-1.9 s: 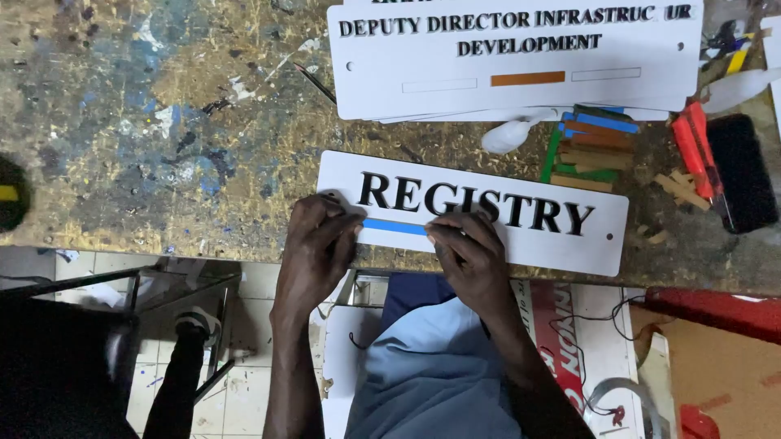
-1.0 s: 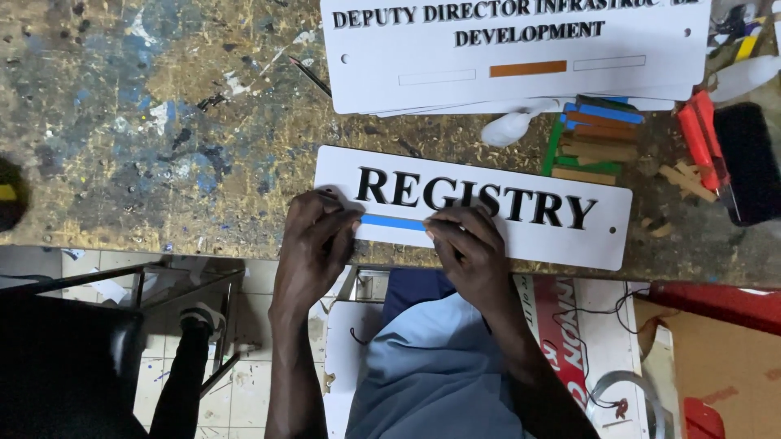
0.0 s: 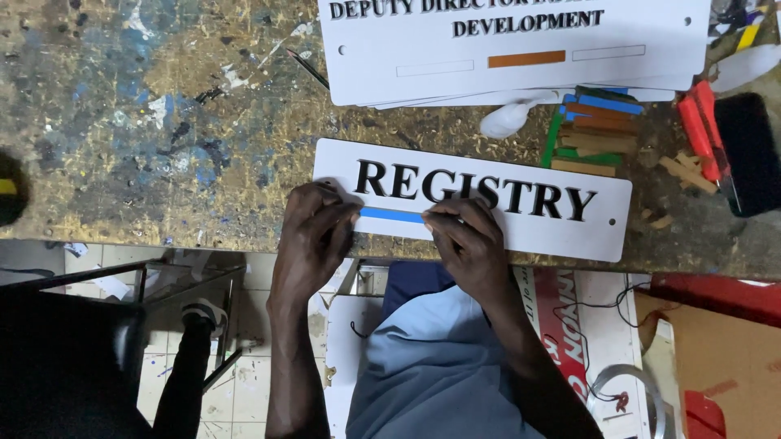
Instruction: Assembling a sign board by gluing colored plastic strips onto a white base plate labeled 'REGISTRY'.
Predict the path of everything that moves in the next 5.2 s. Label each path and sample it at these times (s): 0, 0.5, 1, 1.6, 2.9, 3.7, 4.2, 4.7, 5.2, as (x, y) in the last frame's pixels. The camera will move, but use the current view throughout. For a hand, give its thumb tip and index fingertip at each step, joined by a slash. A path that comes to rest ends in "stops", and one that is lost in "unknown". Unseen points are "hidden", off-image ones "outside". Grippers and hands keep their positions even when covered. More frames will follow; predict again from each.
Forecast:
green plastic strip: (588, 156) (588, 156) (588, 156) (588, 156) (588, 156) (589, 159) (616, 222) (641, 280) (645, 294)
left hand: (354, 216)/(360, 210) (354, 216)/(360, 211) (355, 215)/(360, 203) (357, 218)/(357, 205) (520, 200)/(527, 191) (554, 177)/(583, 133) (615, 240)/(628, 212) (622, 293)/(655, 249) (622, 312)/(658, 281)
right hand: (432, 221)/(421, 215) (433, 221)/(421, 216) (432, 222)/(421, 213) (472, 228)/(452, 220) (602, 168)/(597, 168) (629, 159)/(634, 150) (619, 230)/(636, 212) (652, 279)/(657, 269) (654, 297)/(655, 289)

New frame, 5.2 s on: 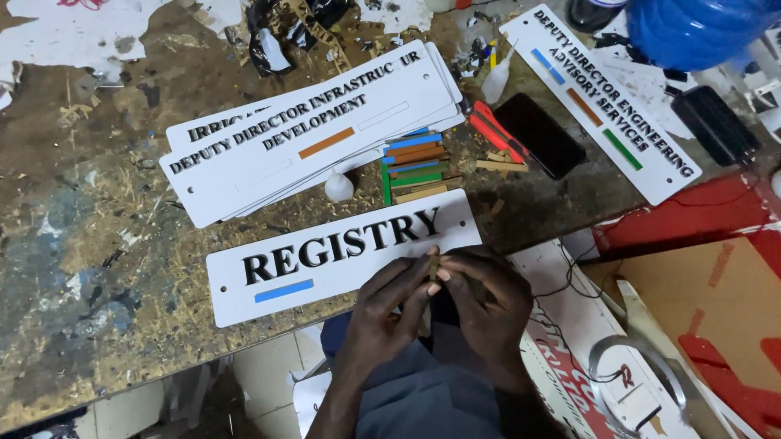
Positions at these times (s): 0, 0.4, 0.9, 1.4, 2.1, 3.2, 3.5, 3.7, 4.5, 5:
green plastic strip: (433, 268) (430, 269) (423, 280) (429, 279) (434, 289) (422, 285) (423, 290) (420, 288) (327, 257) (349, 253)
brown backing paper: hidden hidden hidden hidden hidden hidden (430, 281) (430, 284) (478, 287) hidden
left hand: (433, 289)/(436, 256) (428, 289)/(429, 256) (423, 300)/(424, 265) (426, 300)/(428, 267) (425, 312)/(432, 283) (422, 306)/(425, 272) (425, 308)/(429, 274) (420, 300)/(419, 262) (325, 261)/(316, 231) (344, 259)/(338, 231)
right hand: (444, 268)/(441, 261) (444, 269)/(439, 269) (434, 277)/(434, 273) (444, 277)/(440, 272) (447, 284)/(444, 291) (438, 285)/(435, 279) (436, 286)/(439, 284) (441, 288)/(437, 287) (486, 281)/(492, 286) (566, 250)/(565, 244)

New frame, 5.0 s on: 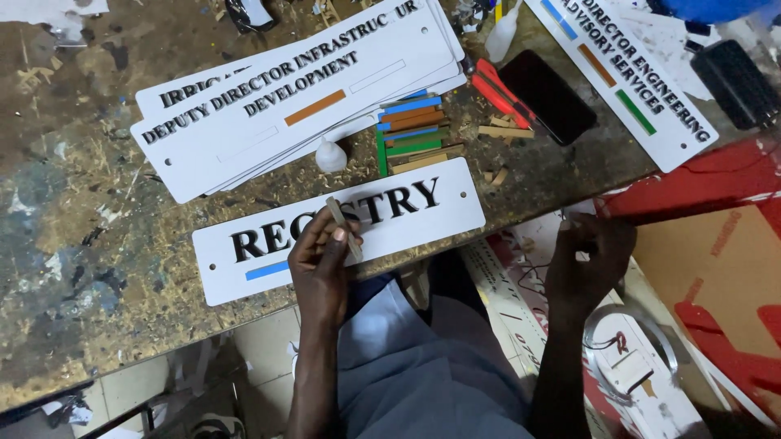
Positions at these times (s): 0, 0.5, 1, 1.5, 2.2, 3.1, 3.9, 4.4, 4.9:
green plastic strip: (344, 227) (325, 230) (339, 231) (365, 237) (351, 235) stops
small white glue bottle: (331, 156) (331, 156) (475, 186) (454, 228) (439, 229) (432, 230) (452, 229) (466, 229) (479, 227)
left hand: (340, 234)/(332, 204) (319, 231)/(312, 205) (336, 242)/(328, 215) (363, 251)/(358, 220) (357, 252)/(344, 226) stops
right hand: (573, 222)/(572, 216) (337, 171)/(337, 119) (471, 194)/(489, 161) (445, 234)/(461, 214) (441, 237)/(450, 227) (429, 237)/(440, 227) (447, 236)/(457, 226) (460, 238)/(470, 225) (471, 234)/(481, 221)

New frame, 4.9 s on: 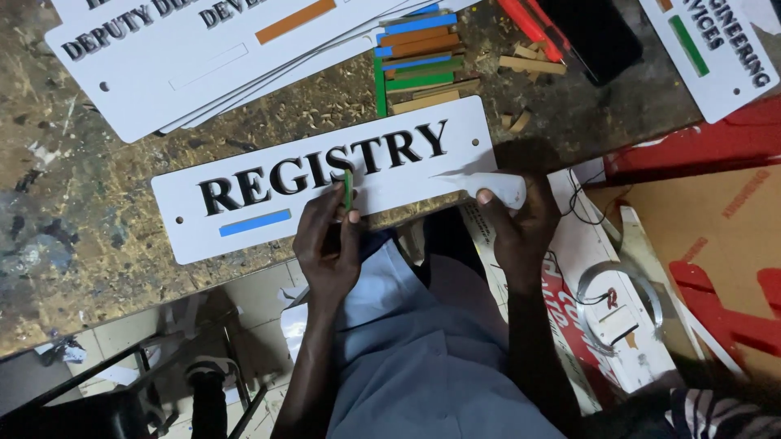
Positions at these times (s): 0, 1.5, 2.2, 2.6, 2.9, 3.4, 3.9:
green plastic strip: (348, 190) (350, 191) (385, 199) (413, 207) (412, 192) (408, 182) (407, 182)
small white glue bottle: (494, 188) (527, 163) (513, 76) stops
left hand: (351, 211)/(340, 184) (350, 210)/(342, 186) (367, 213)/(381, 192) (396, 214)/(410, 197) (386, 208)/(387, 191) (357, 200)/(360, 183) (376, 195)/(373, 185)
right hand: (483, 195)/(495, 179) (513, 168)/(540, 142) (558, 105)/(564, 94) (431, 201)/(422, 190) (445, 192)/(433, 175) (436, 181)/(426, 172) (436, 182)/(426, 169)

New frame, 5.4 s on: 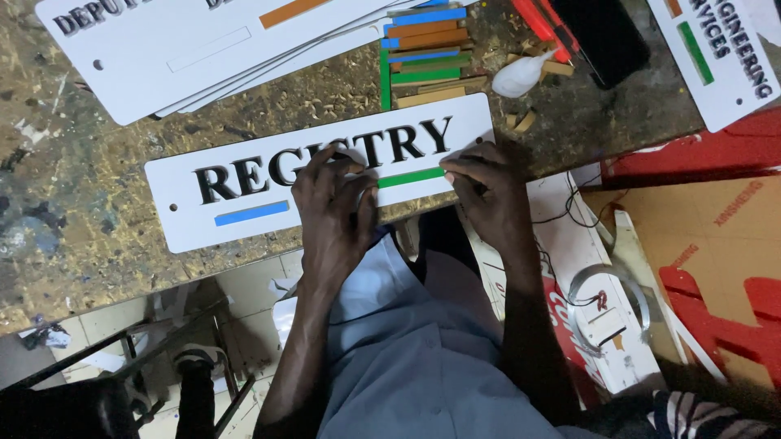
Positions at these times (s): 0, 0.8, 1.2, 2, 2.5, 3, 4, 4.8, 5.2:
left hand: (371, 187)/(373, 183) (369, 188)/(372, 184) (368, 189)/(372, 185) (373, 187)/(373, 183) (375, 188)/(373, 183) (372, 187)/(372, 183) (373, 187)/(372, 179) (360, 195)/(367, 190) (347, 198)/(355, 193)
right hand: (451, 170)/(436, 160) (449, 171)/(435, 161) (449, 170)/(434, 161) (448, 172)/(434, 163) (447, 171)/(435, 164) (448, 171)/(436, 160) (449, 170)/(437, 161) (451, 177)/(434, 176) (440, 191)/(424, 184)

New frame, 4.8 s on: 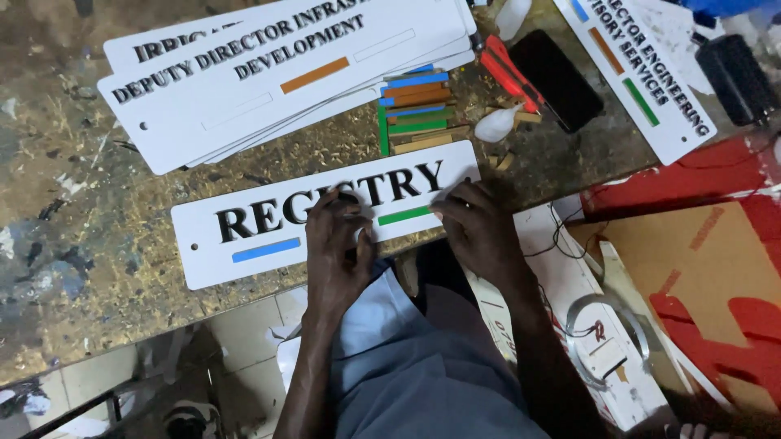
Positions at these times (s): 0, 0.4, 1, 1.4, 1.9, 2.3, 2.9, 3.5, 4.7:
orange-brown plastic strip: (422, 98) (422, 98) (422, 98) (422, 98) (422, 98) (422, 98) (418, 94) (414, 91) (445, 197)
left hand: (363, 228)/(370, 224) (352, 230)/(359, 226) (350, 254)/(358, 248) (429, 264)/(440, 254) (414, 237)/(424, 230) (398, 166)/(404, 146) (409, 124)/(424, 93) (398, 101)/(409, 96) (427, 212)/(434, 190)
right hand: (443, 210)/(428, 210) (434, 222)/(420, 217) (423, 224)/(408, 212) (434, 236)/(424, 227) (441, 225)/(429, 216) (453, 202)/(439, 194) (453, 195)/(442, 185) (438, 186)/(428, 182) (463, 181)/(455, 162)

